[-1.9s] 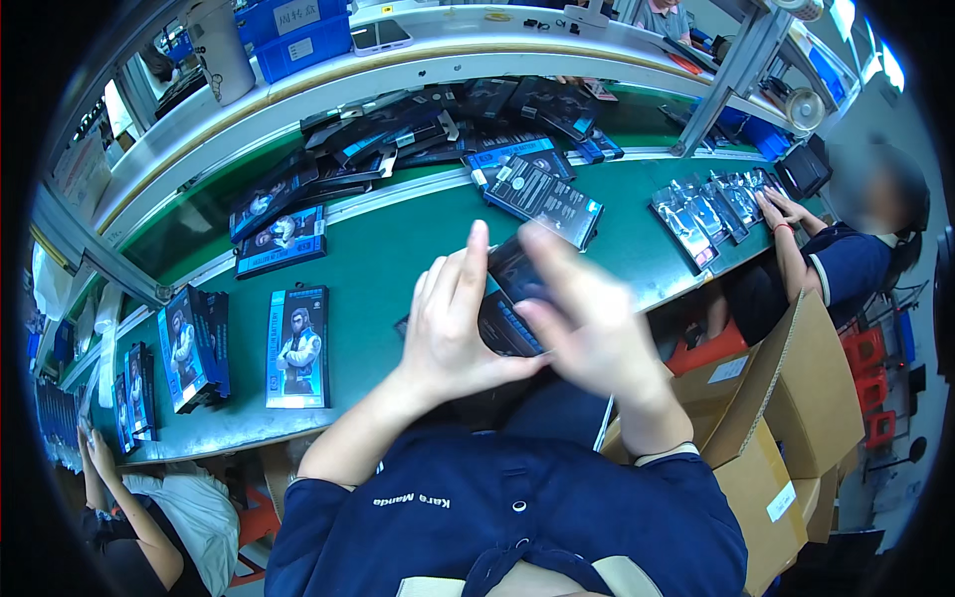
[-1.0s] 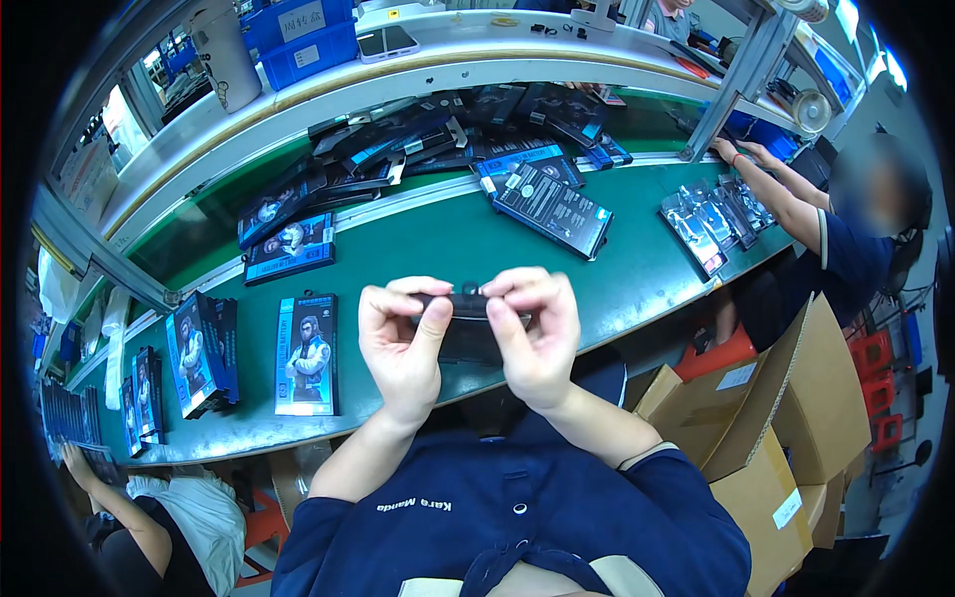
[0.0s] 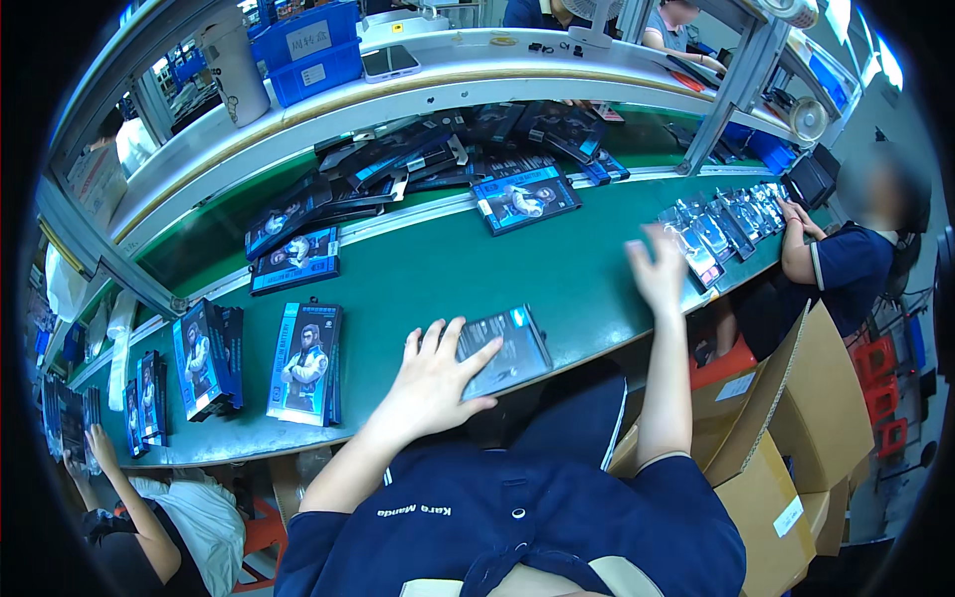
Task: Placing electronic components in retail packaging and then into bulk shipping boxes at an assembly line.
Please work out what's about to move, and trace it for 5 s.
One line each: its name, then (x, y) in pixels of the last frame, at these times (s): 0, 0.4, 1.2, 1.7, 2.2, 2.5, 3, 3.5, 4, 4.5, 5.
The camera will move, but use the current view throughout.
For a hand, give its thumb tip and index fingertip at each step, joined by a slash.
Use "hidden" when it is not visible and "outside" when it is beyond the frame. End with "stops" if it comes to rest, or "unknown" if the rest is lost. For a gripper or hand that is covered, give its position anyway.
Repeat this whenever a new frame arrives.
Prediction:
black and blue retail box: (485, 355) (472, 372) (479, 366) (477, 340) (474, 324) (479, 322) (313, 314) (301, 360) stops
black and blue retail box: (525, 199) (525, 199) (525, 199) (525, 199) (525, 199) (525, 199) (532, 195) (460, 395) (450, 360) (482, 365) (452, 353)
black tray with bagged component: (691, 249) (671, 286) (547, 312) (430, 358) hidden hidden hidden hidden hidden hidden hidden
black tray with bagged component: (713, 234) (713, 234) (713, 234) (713, 234) (713, 234) (713, 234) (713, 234) (713, 234) (692, 287) (570, 329) (554, 315)
left hand: (490, 409)/(485, 336) (524, 407)/(528, 345) (526, 403)/(480, 258) (541, 366)/(458, 239) (466, 307)/(429, 285) (456, 302)/(440, 296) (356, 369)/(307, 302) (448, 426)/(489, 383) (488, 399)/(491, 330) (517, 406)/(484, 299) (514, 388)/(479, 252)
right hand: (638, 261)/(651, 244) (683, 289)/(709, 294) (636, 284)/(665, 245) (533, 330)/(535, 259) (507, 315)/(523, 294) (496, 314)/(527, 301) (494, 243)/(522, 197) (677, 237)/(702, 228) (694, 293)/(714, 295) (611, 311)/(620, 268) (586, 312)/(607, 216)

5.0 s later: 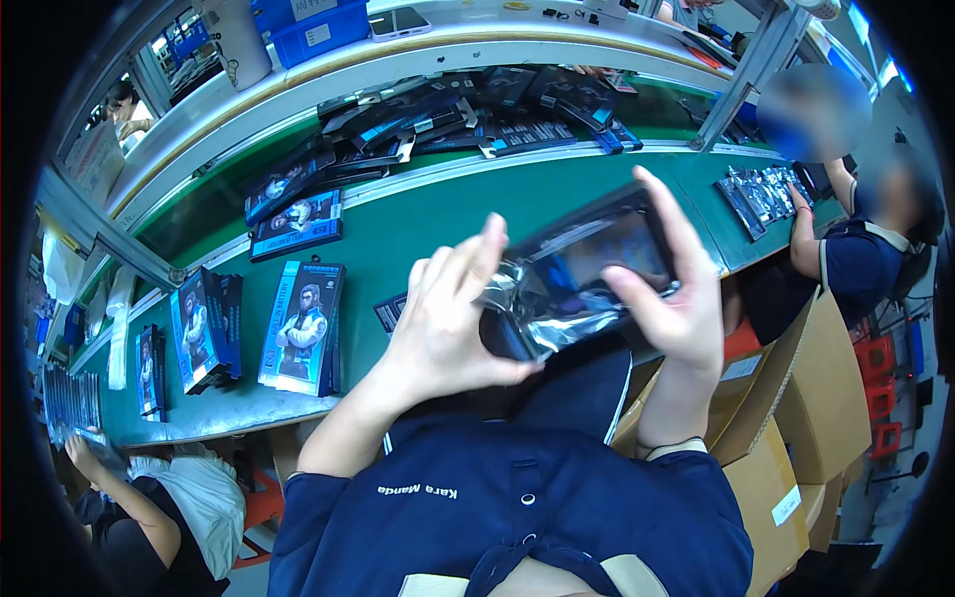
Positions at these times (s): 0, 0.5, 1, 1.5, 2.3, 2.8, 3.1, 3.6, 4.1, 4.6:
black and blue retail box: (463, 316) (487, 285) (483, 295) (331, 278) (289, 322) stops
black and blue retail box: (295, 225) (295, 225) (295, 225) (295, 225) (500, 313) (469, 305) (498, 315) (498, 322) (473, 323) (490, 278)
black tray with bagged component: (740, 207) (740, 207) (740, 207) (740, 207) (630, 271) (630, 302) (615, 303) (605, 281) (598, 313) (488, 269)
left hand: (523, 356)/(493, 210) (512, 304)/(448, 265) (475, 292)/(448, 276) (375, 339)/(306, 252) (482, 379)/(514, 365) (506, 331)/(491, 267) (527, 362)/(530, 268) (538, 377)/(511, 224) (515, 365)/(487, 220) (552, 328)/(441, 222)
right hand: (603, 278)/(628, 179) (533, 270)/(544, 233) (509, 304)/(548, 280) (361, 244)/(346, 212) (613, 286)/(619, 277) (656, 304)/(669, 300) (653, 296)/(667, 273) (642, 286)/(679, 254) (633, 319)/(661, 245) (519, 308)/(529, 292)

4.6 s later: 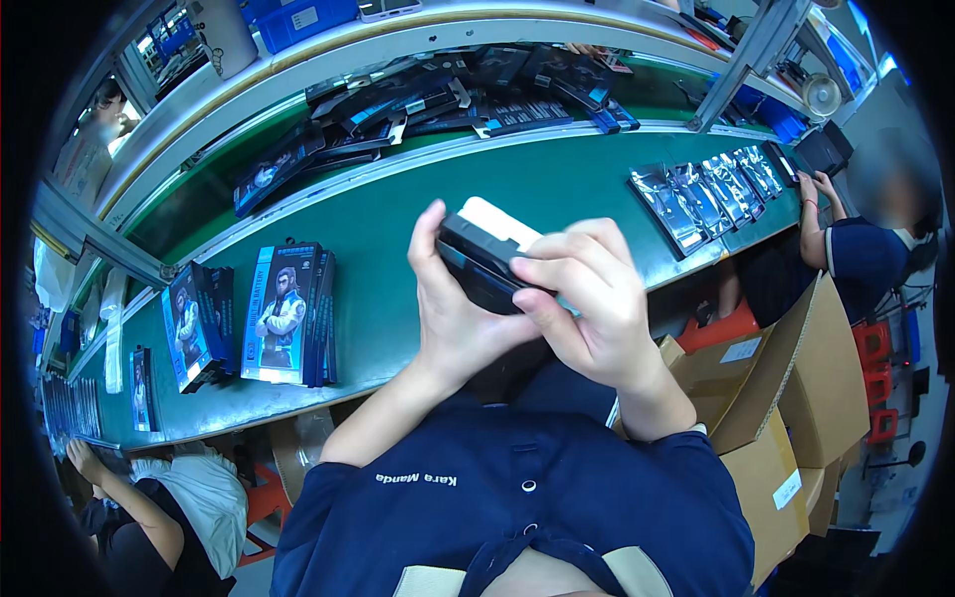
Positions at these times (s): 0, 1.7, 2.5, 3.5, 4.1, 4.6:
black and blue retail box: (489, 261) (409, 275) (147, 340) (142, 348) stops
black and blue retail box: (278, 170) (278, 170) (278, 170) (458, 269) (463, 275) (507, 296)
stack of black and blue retail boxes: (291, 318) (291, 318) (171, 335) (167, 342) stops
black tray with bagged component: (667, 210) (667, 210) (667, 210) (667, 210) (680, 258) (617, 239)
left hand: (553, 311)/(436, 204) (463, 351)/(423, 248) (187, 350)/(151, 320) (455, 313)/(452, 246) (502, 315)/(513, 241) (526, 351)/(526, 207)
right hand: (521, 292)/(530, 275) (435, 276)/(441, 242) (243, 353)/(221, 324) (671, 232)/(692, 231) (691, 271)/(704, 267) (650, 252)/(655, 221)

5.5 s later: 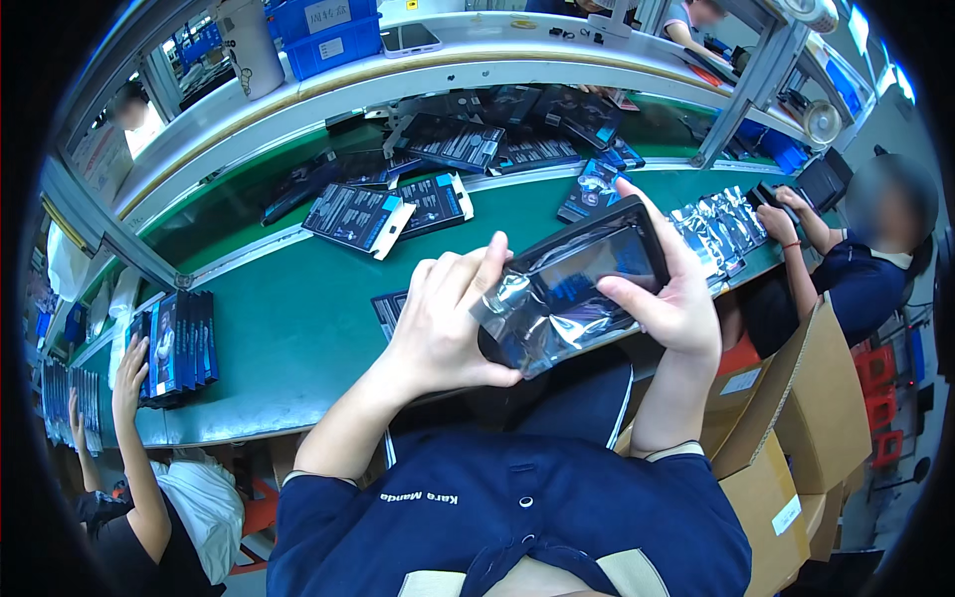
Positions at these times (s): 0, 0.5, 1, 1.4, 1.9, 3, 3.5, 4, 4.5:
black and blue retail box: (448, 321) (474, 286) (473, 278) (422, 319) (306, 334) stops
black and blue retail box: (358, 218) (358, 218) (358, 218) (358, 218) (401, 268) (501, 354) (464, 327) (478, 281) (469, 294)
black tray with bagged component: (571, 287) (481, 281) hidden hidden hidden hidden hidden hidden hidden
black tray with bagged component: (627, 270) (627, 270) (627, 270) (627, 270) (627, 270) (578, 314) (572, 277) (476, 272) hidden
left hand: (513, 356)/(497, 222) (521, 312)/(436, 274) (464, 267)/(439, 256) (459, 356)/(396, 257) (402, 334)/(360, 259) (526, 398)/(518, 274) (524, 370)/(493, 225) (504, 312)/(435, 261) (448, 278)/(426, 269)
right hand: (603, 283)/(623, 185) (513, 279)/(509, 234) (509, 260)/(527, 246) (438, 249)/(437, 230) (468, 280)/(453, 265) (625, 301)/(643, 261) (607, 274)/(629, 192) (512, 267)/(506, 239) (491, 283)/(517, 268)

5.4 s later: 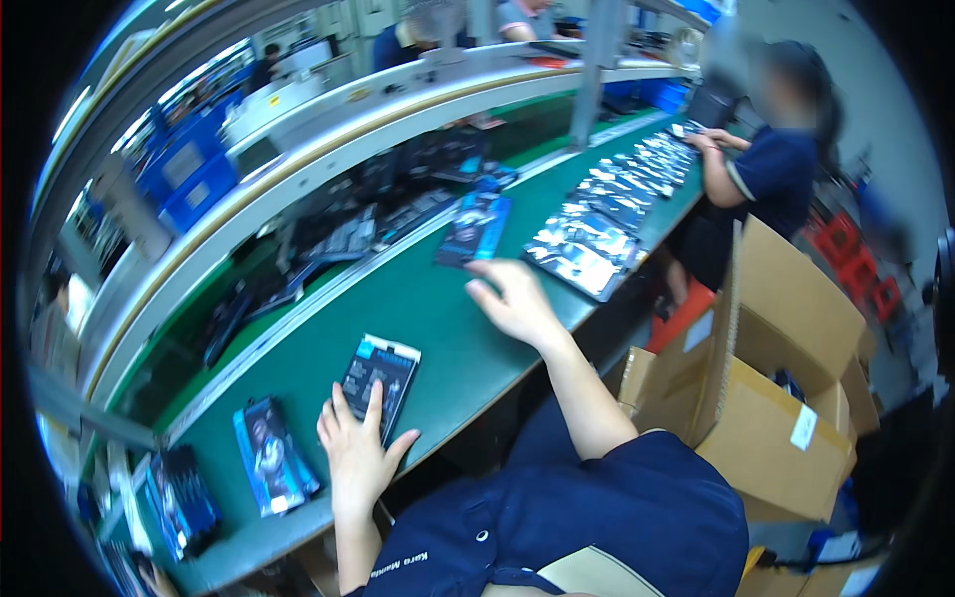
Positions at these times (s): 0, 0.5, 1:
black and blue retail box: (375, 388) (409, 401) (411, 405)
black tray with bagged component: (575, 261) (572, 306) (472, 348)
left hand: (410, 444)/(374, 394) (443, 421)/(407, 357) (461, 438)/(386, 348)
right hand: (478, 301)/(479, 288) (584, 306)/(610, 284) (514, 327)/(519, 287)

